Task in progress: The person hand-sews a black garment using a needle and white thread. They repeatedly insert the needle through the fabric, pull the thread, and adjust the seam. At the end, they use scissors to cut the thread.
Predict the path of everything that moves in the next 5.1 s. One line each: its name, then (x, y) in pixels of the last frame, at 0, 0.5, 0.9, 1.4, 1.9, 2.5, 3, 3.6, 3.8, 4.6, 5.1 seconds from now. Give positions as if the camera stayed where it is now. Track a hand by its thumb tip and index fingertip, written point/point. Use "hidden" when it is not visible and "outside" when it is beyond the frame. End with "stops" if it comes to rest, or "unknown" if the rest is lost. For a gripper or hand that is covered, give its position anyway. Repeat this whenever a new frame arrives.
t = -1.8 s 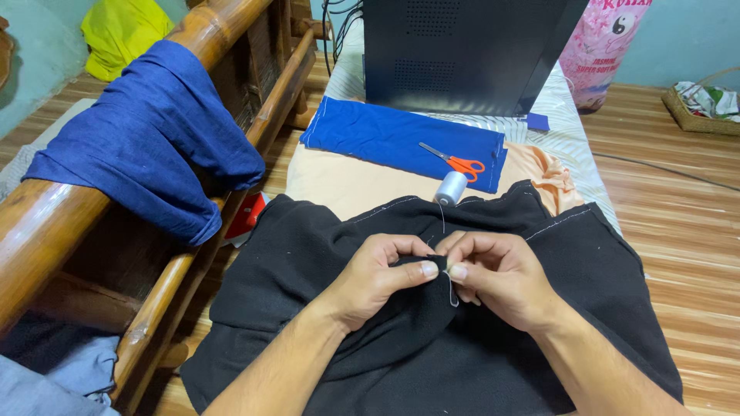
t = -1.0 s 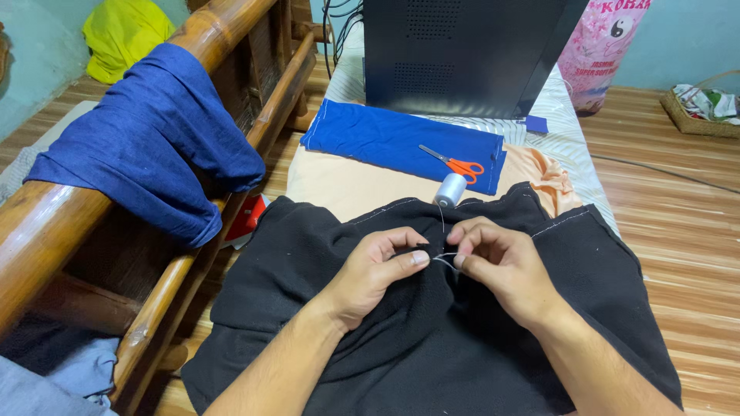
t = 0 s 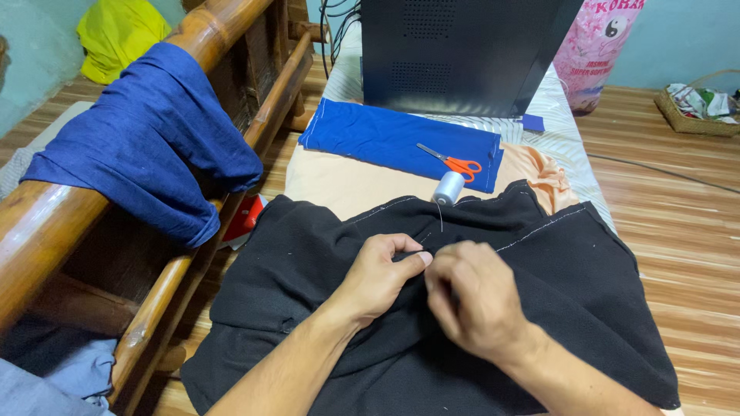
black garment: (425, 320) (434, 291) (433, 286) (435, 320) (435, 320) (439, 319) (442, 317) (444, 318) (443, 319) (441, 314) (438, 315)
sewing needle with white thread: (427, 261) (390, 312) (395, 300) (452, 257) (456, 260) (461, 271) (484, 253) (471, 253) (470, 253) (461, 257) (456, 254)
left hand: (430, 257)/(430, 265) (425, 251)/(425, 257) (422, 251)/(423, 257) (423, 261)/(429, 260) (424, 280)/(429, 265) (423, 292)/(424, 264) (377, 267)/(354, 249) (357, 256)/(360, 248) (370, 224)/(380, 229) (437, 262)/(432, 261) (433, 253)/(430, 260)
right hand: (431, 282)/(434, 271) (394, 348)/(400, 340) (425, 337)/(428, 337) (466, 263)/(463, 263) (473, 262)/(470, 261) (473, 270)/(476, 271) (497, 255)/(502, 258) (482, 256)/(484, 260) (482, 256)/(484, 260) (476, 261)/(480, 264) (471, 253)/(472, 257)

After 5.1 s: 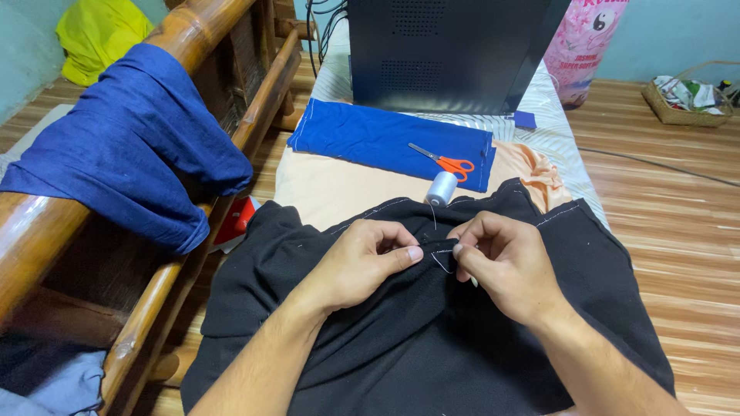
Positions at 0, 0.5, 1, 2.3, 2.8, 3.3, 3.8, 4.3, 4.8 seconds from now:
sewing needle with white thread: (444, 252) (446, 258) (446, 258) (432, 255) (438, 258) (439, 261) (441, 263) (440, 263) (439, 269)
left hand: (420, 253)/(418, 259) (420, 261)/(417, 264) (422, 262)/(416, 261) (423, 259)/(416, 257) (419, 258)/(414, 251) (421, 260)/(418, 256) (424, 263)/(429, 265) stops
right hand: (459, 251)/(460, 255) (462, 257)/(463, 262) (458, 258)/(463, 263) (436, 255)/(449, 256) (448, 258)/(450, 264) (449, 263)/(451, 267) (453, 257)/(455, 262) (453, 257)/(454, 263) (458, 268)/(448, 269)

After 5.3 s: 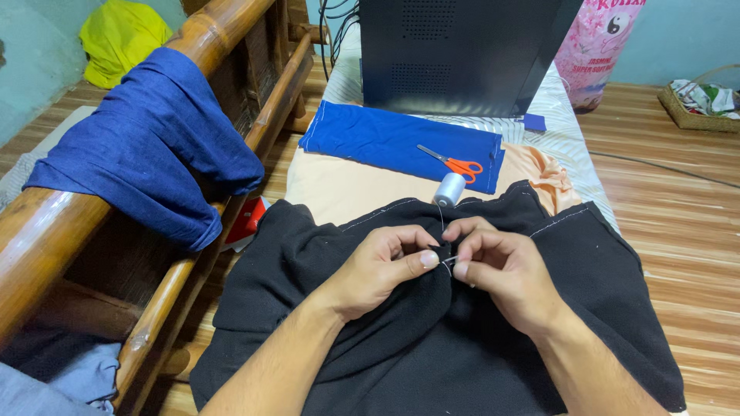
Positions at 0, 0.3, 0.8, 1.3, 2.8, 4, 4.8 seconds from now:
sewing needle with white thread: (447, 263) (449, 254) (435, 253) (401, 302) (459, 236) (444, 259) (444, 258)
left hand: (436, 259)/(439, 262) (428, 251)/(431, 253) (429, 252)/(430, 259) (427, 243)/(425, 250) (420, 266)/(423, 255) (423, 266)/(417, 265) (427, 262)/(418, 258)
right hand: (459, 270)/(462, 267) (470, 251)/(470, 248) (442, 261)/(441, 250) (402, 321)/(402, 313) (475, 249)/(470, 243) (453, 263)/(457, 262) (453, 261)/(460, 263)

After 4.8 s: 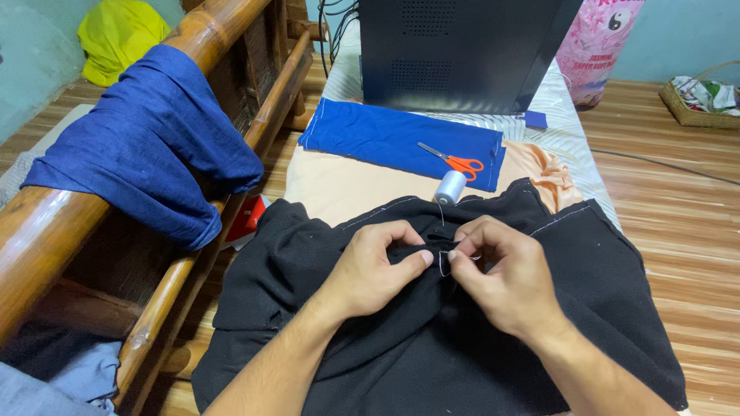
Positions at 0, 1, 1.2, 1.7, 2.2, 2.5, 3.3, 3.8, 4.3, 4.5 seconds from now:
sewing needle with white thread: (445, 253) (449, 260) (450, 262) (447, 268) (448, 260) (445, 261) (429, 244) (419, 270) (406, 291) (405, 285)
left hand: (428, 257)/(419, 254) (432, 261)/(437, 261) (434, 263)/(437, 262) (437, 265)/(442, 267) (435, 261)/(439, 262) (435, 257)/(439, 259) (425, 245)/(426, 248) (424, 245)/(423, 253) (411, 232)/(413, 237) (410, 229)/(411, 234)
right hand: (454, 257)/(461, 258) (460, 259)/(463, 262) (461, 260)/(464, 263) (460, 264)/(458, 268) (461, 256)/(459, 256) (451, 267)/(453, 263) (434, 255)/(437, 241) (428, 282)/(422, 277) (411, 307)/(414, 305) (414, 318)/(416, 316)

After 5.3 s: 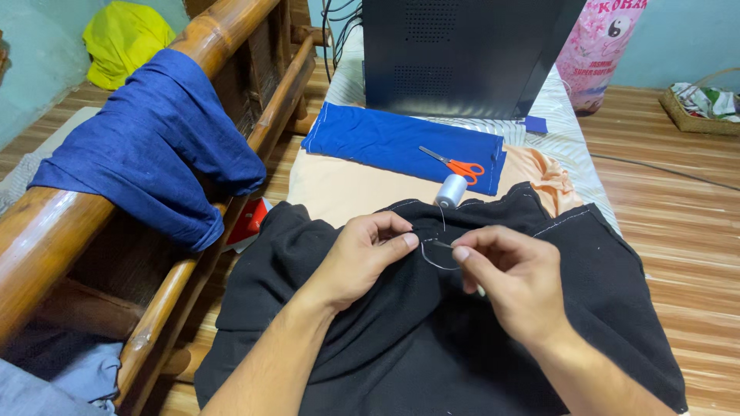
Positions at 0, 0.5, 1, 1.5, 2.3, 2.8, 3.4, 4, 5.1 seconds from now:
sewing needle with white thread: (443, 245) (450, 259) (455, 260) (452, 261) (452, 258) (450, 257) (450, 260) (450, 267) (435, 257)
left hand: (416, 241)/(417, 237) (426, 262)/(421, 259) (414, 266)/(408, 265) (425, 264)/(420, 261) (433, 261)/(425, 259) (432, 256)/(424, 256) (434, 257)/(434, 258) (437, 265)/(443, 268) (429, 256)/(431, 260)
right hand: (459, 252)/(457, 251) (464, 259)/(463, 262) (467, 263)/(472, 264) (465, 263)/(469, 265) (464, 260)/(469, 262) (461, 260)/(468, 263) (459, 260)/(462, 264) (462, 265)/(460, 269) (443, 267)/(446, 254)

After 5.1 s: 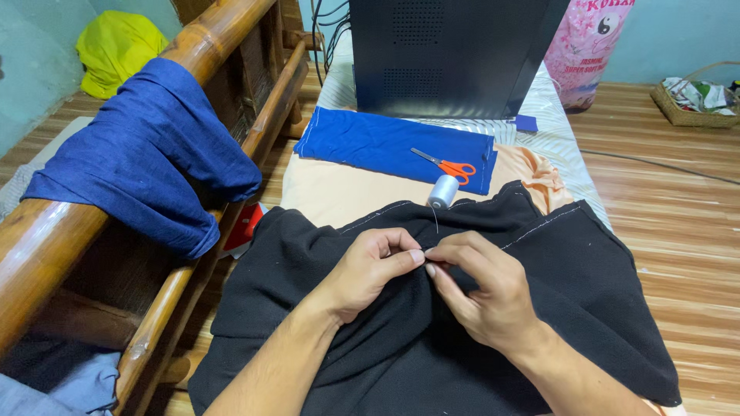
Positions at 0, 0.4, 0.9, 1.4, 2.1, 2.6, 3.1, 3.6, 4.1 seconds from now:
sewing needle with white thread: (425, 258) (420, 269) (399, 295) (404, 289) (428, 259) (433, 250) (441, 256) (492, 223) (501, 212)
left hand: (420, 257)/(423, 261) (420, 255)/(424, 262) (415, 245)/(415, 252) (408, 242)/(416, 247) (411, 240)/(417, 246) (416, 245)/(420, 251) (422, 251)/(423, 254) (417, 248)/(419, 251) (415, 250)/(422, 236)
right hand: (433, 268)/(436, 255) (425, 281)/(423, 275) (401, 318)/(401, 312) (421, 321)/(420, 318) (433, 272)/(431, 270) (435, 263)/(432, 256) (460, 245)/(457, 242) (511, 208)/(510, 205) (524, 196)/(524, 192)

